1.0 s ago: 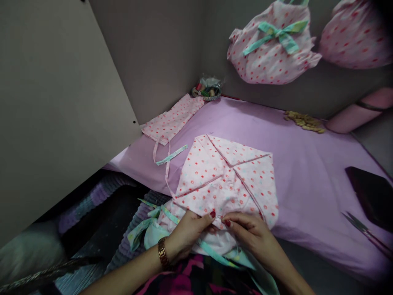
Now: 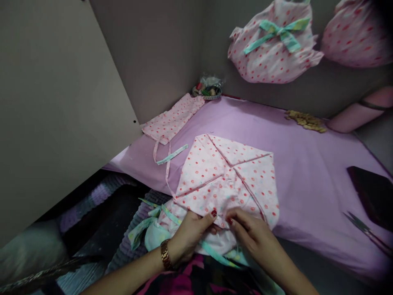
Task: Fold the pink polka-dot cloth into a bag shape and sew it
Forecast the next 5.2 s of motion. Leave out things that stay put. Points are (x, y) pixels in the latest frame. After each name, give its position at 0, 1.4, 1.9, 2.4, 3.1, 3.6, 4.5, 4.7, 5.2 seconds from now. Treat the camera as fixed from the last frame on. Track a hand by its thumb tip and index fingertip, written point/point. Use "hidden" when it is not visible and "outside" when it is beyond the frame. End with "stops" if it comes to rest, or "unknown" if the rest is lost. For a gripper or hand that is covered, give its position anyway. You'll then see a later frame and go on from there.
sewing needle with white thread: (225, 217) hidden hidden hidden (232, 223) (219, 219) stops
left hand: (220, 212)/(220, 222) (214, 209)/(215, 200) (215, 209)/(216, 204) (210, 206)/(213, 204) (210, 209)/(208, 197) (212, 210)/(213, 204) (212, 210)/(212, 205) (212, 211)/(212, 201) (212, 210)/(213, 205)

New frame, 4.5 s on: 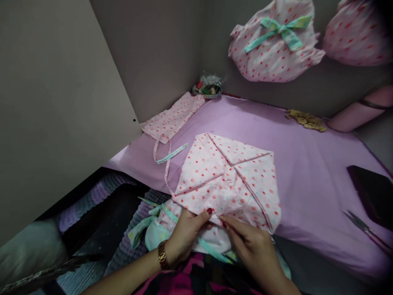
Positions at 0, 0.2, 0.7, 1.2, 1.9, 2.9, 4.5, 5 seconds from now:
left hand: (213, 210)/(213, 204) (213, 210)/(213, 201) (213, 210)/(213, 204) (213, 209)/(216, 214) (216, 210)/(217, 219) (215, 210)/(217, 209) (211, 208)/(207, 196) (211, 208)/(207, 197)
right hand: (230, 226)/(219, 218) (229, 225)/(218, 218) (228, 224)/(218, 218) (224, 222)/(217, 219) (224, 220)/(215, 217) (226, 219)/(219, 214) unknown

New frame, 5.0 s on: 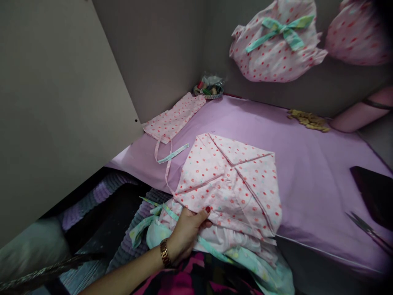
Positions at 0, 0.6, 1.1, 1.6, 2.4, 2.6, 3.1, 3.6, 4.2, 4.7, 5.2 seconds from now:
sewing needle with white thread: hidden (232, 213) (221, 210) (219, 214) (216, 215) stops

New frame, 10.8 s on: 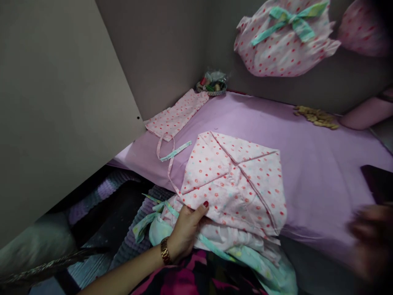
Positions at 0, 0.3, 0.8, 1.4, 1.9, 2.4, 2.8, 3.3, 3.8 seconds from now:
left hand: (207, 202)/(206, 188) (211, 207)/(207, 189) (208, 204)/(210, 197) (209, 204)/(211, 200) (210, 207)/(211, 193) (210, 204)/(211, 195) (211, 204)/(214, 198) (213, 208)/(214, 211) (212, 206)/(214, 205)

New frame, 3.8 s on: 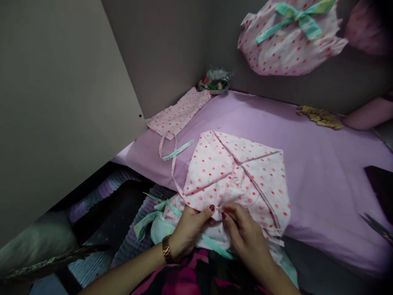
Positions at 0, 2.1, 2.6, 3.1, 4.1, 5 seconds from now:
folded pink polka-dot cloth: (237, 178) (238, 179) (234, 182) (237, 183) (243, 185) (240, 186)
sewing needle with white thread: (222, 209) hidden (305, 219) (284, 192) (253, 155) (253, 155)
left hand: (215, 206)/(218, 205) (212, 204)/(212, 197) (214, 205)/(205, 189) (216, 207)/(208, 195) (209, 201)/(210, 198) (207, 206)/(208, 209)

